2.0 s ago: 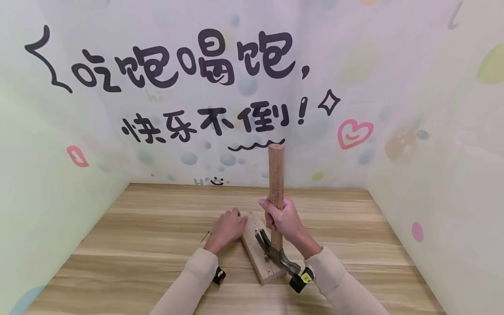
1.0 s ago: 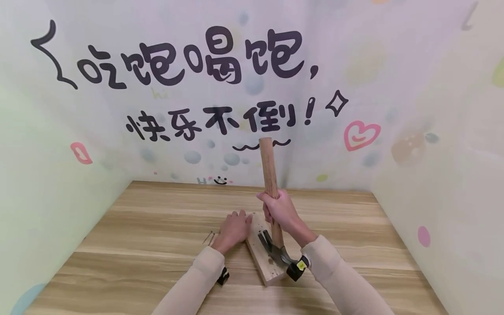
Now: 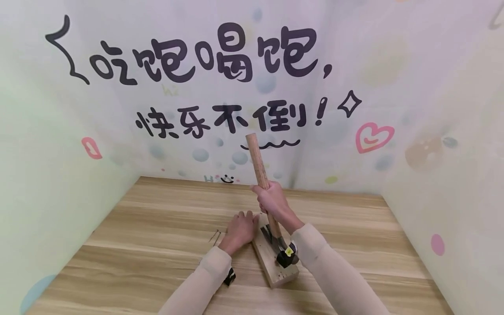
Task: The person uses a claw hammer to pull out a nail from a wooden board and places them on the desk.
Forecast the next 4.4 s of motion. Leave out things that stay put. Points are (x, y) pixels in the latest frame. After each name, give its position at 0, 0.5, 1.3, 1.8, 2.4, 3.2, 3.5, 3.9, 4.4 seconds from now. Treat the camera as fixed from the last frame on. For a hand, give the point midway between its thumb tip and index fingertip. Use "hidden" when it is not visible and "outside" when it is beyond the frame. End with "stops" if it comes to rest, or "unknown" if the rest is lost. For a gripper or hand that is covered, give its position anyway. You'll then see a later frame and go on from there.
claw hammer with wooden handle: (270, 210) (270, 211) (281, 218) (286, 224) (289, 225) stops
left hand: (253, 218) (253, 218) (254, 217) (254, 216) (255, 216) (253, 217) (257, 219) (268, 231) (268, 239)
right hand: (253, 190) (254, 191) (267, 199) (272, 207) (275, 206) stops

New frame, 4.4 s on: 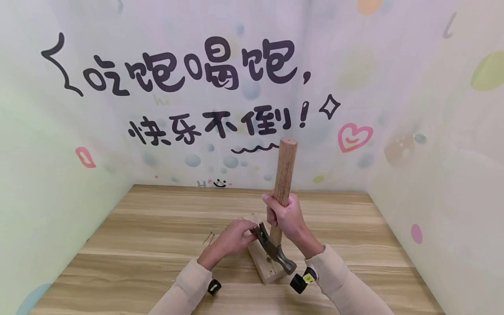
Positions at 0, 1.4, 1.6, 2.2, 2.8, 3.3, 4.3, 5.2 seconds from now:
claw hammer with wooden handle: (278, 219) (275, 225) (274, 225) (272, 224) (274, 224) (275, 224) (280, 222) (311, 221)
small metal nail: (260, 231) hidden hidden (207, 231) (206, 231) (206, 232) stops
left hand: (258, 236) (222, 230) (213, 231) (206, 235) (206, 234) (208, 231) (250, 214) (255, 215)
right hand: (266, 203) (263, 209) (261, 209) (258, 209) (260, 210) (262, 209) (269, 208) (304, 202)

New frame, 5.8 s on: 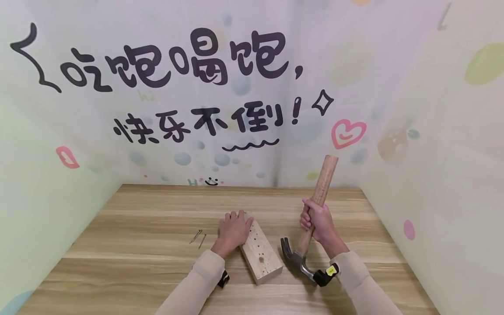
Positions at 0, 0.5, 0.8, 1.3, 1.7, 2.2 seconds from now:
right hand: (305, 205) (304, 203) (305, 202) (308, 208) (309, 218) unknown

